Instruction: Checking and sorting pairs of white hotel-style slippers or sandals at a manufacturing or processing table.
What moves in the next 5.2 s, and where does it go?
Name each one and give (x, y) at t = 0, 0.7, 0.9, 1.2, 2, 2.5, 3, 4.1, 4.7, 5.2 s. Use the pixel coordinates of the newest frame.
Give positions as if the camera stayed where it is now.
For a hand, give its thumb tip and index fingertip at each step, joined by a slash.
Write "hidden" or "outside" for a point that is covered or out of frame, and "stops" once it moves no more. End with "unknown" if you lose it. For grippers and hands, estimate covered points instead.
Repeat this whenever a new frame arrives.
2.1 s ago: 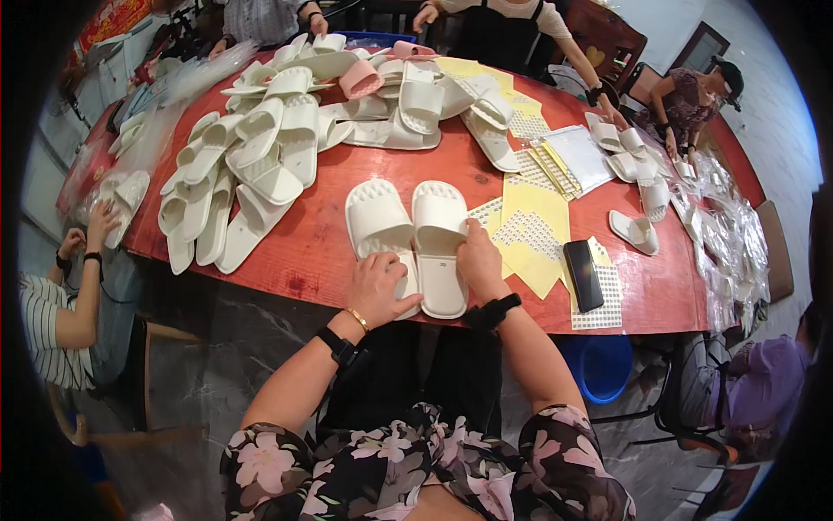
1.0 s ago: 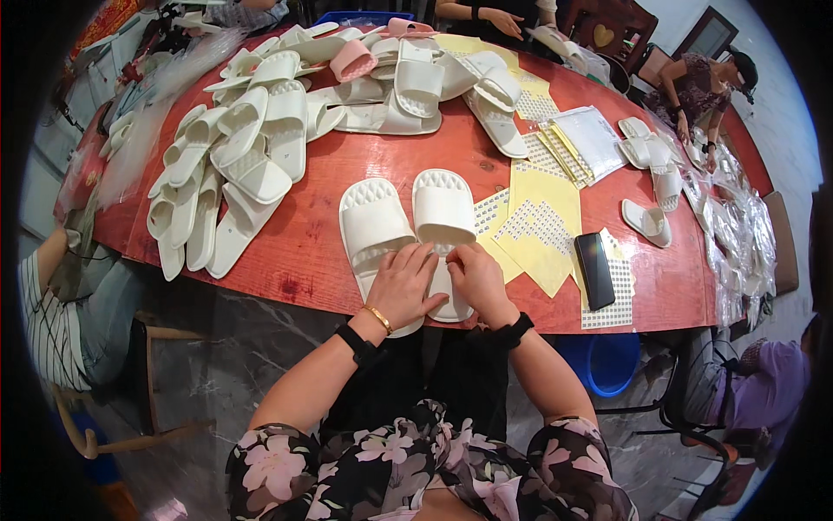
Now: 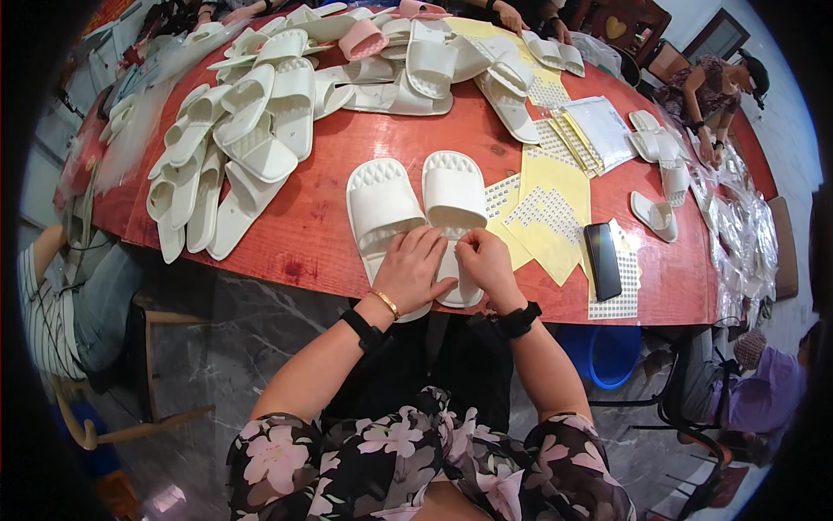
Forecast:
white slipper: (388, 231) (388, 231) (388, 231) (387, 233) (387, 222) (372, 170) (382, 201) (254, 100) stops
white slipper: (454, 224) (454, 225) (454, 225) (454, 226) (452, 226) (417, 196) (436, 217) (295, 108) stops
left hand: (453, 281)/(443, 241) (451, 281)/(444, 240) (452, 280)/(443, 240) (449, 277)/(443, 243) (454, 241)/(429, 211) (392, 195)/(394, 179) (339, 200)/(396, 188) (333, 169)/(325, 145) (391, 231)/(380, 206) (403, 237)/(387, 209)
right hand: (460, 244)/(462, 245) (461, 239)/(468, 236) (463, 238)/(469, 237) (470, 238)/(474, 235) (480, 242)/(479, 241) (475, 243)/(477, 244) (474, 245)/(475, 246) (469, 247)/(472, 247) (631, 227)/(632, 226) (651, 222)/(654, 234)

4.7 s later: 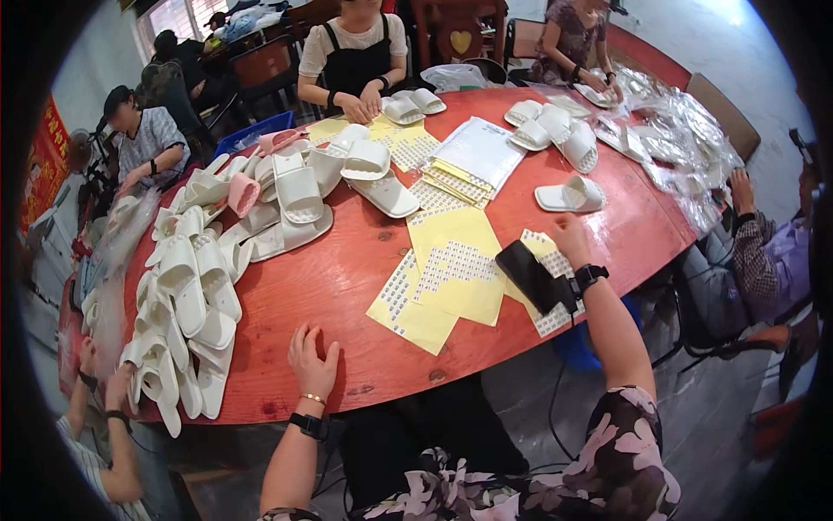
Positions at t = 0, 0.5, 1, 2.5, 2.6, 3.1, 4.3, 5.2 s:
white slipper: (579, 146) (579, 146) (579, 146) (395, 321) (383, 316) (369, 320) (362, 334) (362, 335)
white slipper: (570, 197) (573, 199) (601, 190) (362, 355) (364, 355) (385, 334) (366, 335) (367, 331)
left hand: (334, 347)/(316, 330) (344, 348)/(321, 330) (347, 344)/(324, 328) (395, 375)/(361, 350) (375, 374)/(354, 355) (332, 375)/(317, 351) (382, 373)/(366, 351) unknown
right hand: (554, 224)/(556, 221) (579, 201)/(591, 209) (614, 195)/(612, 206) (382, 343)/(383, 356) (381, 345)/(385, 357) (408, 322)/(409, 329) (387, 347)/(384, 343) (390, 347)/(386, 344)

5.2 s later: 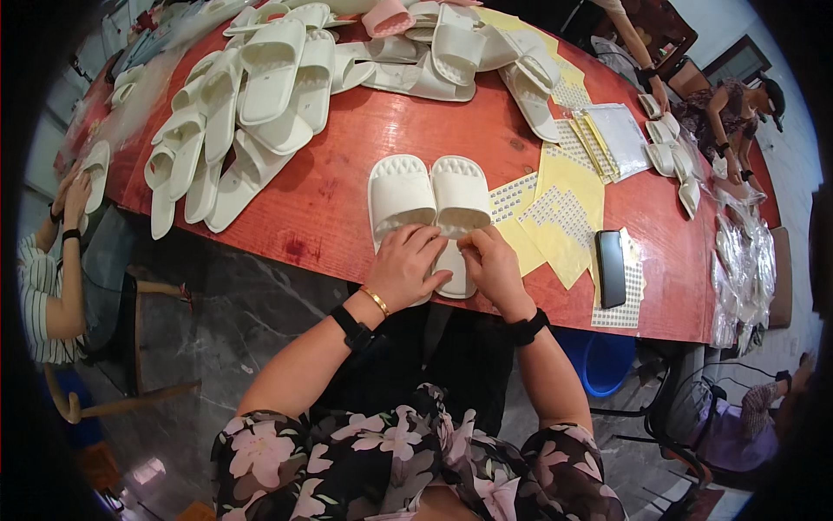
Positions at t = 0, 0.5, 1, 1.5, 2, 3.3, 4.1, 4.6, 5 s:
right hand: (466, 250)/(465, 245) (462, 248)/(465, 245) (499, 266)/(500, 269) (644, 334)/(647, 333) (631, 333)/(632, 337) (635, 328)/(629, 338) (654, 351)/(644, 355) (643, 370)/(636, 372) (642, 361)/(635, 364)

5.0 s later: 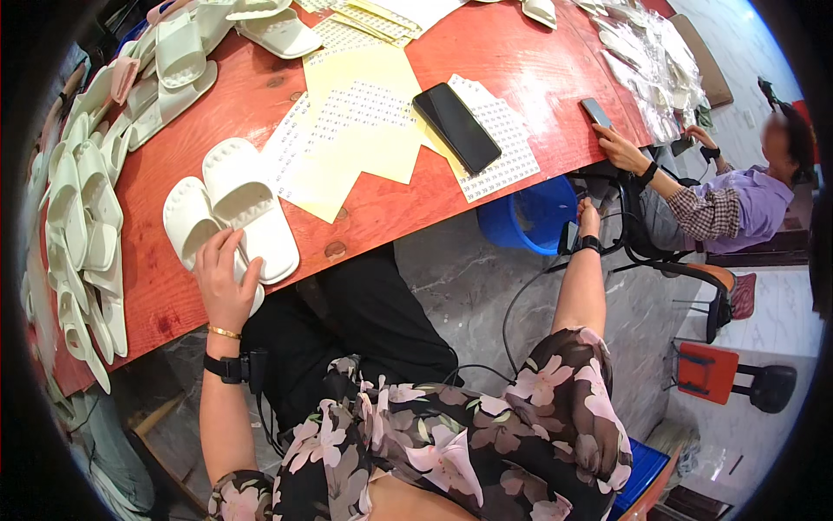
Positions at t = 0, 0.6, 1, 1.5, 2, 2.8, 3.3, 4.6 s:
left hand: (254, 262)/(238, 234) (261, 262)/(242, 236) (265, 258)/(245, 232) (270, 259)/(247, 235) stops
right hand: (583, 196)/(578, 201) (578, 140)/(577, 134) (328, 170)/(323, 165) (305, 188)/(308, 185) (305, 188)/(304, 185) (308, 190)/(307, 186) (311, 190)/(309, 184) (283, 226)/(280, 206)

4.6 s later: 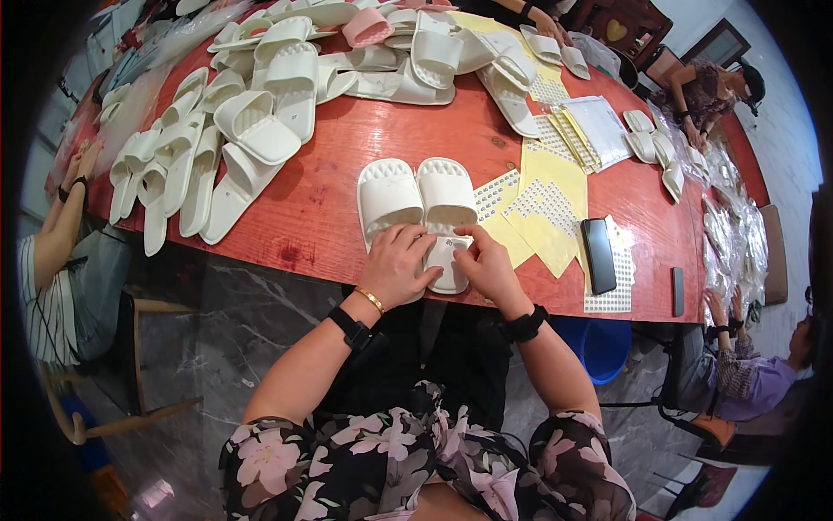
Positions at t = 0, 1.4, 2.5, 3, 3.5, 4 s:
left hand: (438, 270)/(432, 239) (447, 234)/(421, 209) (388, 246)/(373, 217) (387, 253)/(378, 228) (390, 255)/(382, 230) (390, 262)/(380, 235)
right hand: (458, 253)/(460, 237) (477, 248)/(473, 246) (493, 253)/(483, 254) (615, 266)/(606, 267) (668, 260)/(669, 256) (631, 189)/(628, 189)

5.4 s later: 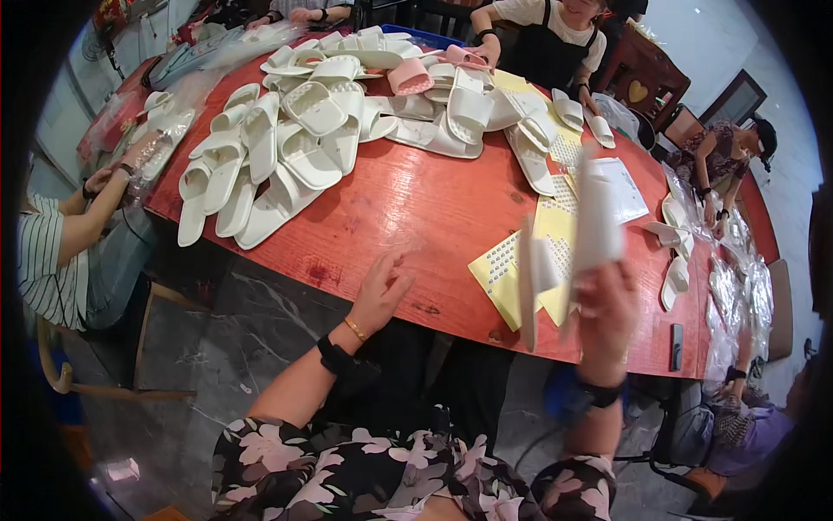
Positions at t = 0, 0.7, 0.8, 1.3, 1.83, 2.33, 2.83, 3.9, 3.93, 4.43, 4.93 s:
white slipper: (535, 277) (406, 281) (403, 280) (416, 266) (416, 257) stops
white slipper: (595, 234) (465, 278) (463, 276) (468, 266) stops
left hand: (407, 277)/(403, 257) (409, 278)/(388, 240) (405, 265)/(386, 230) (427, 282)/(410, 235) (448, 322)/(452, 288) (451, 322)/(454, 291) (448, 335)/(453, 297) stops
right hand: (603, 264)/(599, 254) (465, 337)/(493, 300) (460, 328)/(489, 294) (464, 311)/(480, 290) (464, 295)/(467, 285) (465, 294)/(470, 289) (467, 293)/(471, 289) (474, 291)/(472, 288) (474, 291)/(473, 287) (468, 285)/(472, 284) (475, 285)/(480, 281)

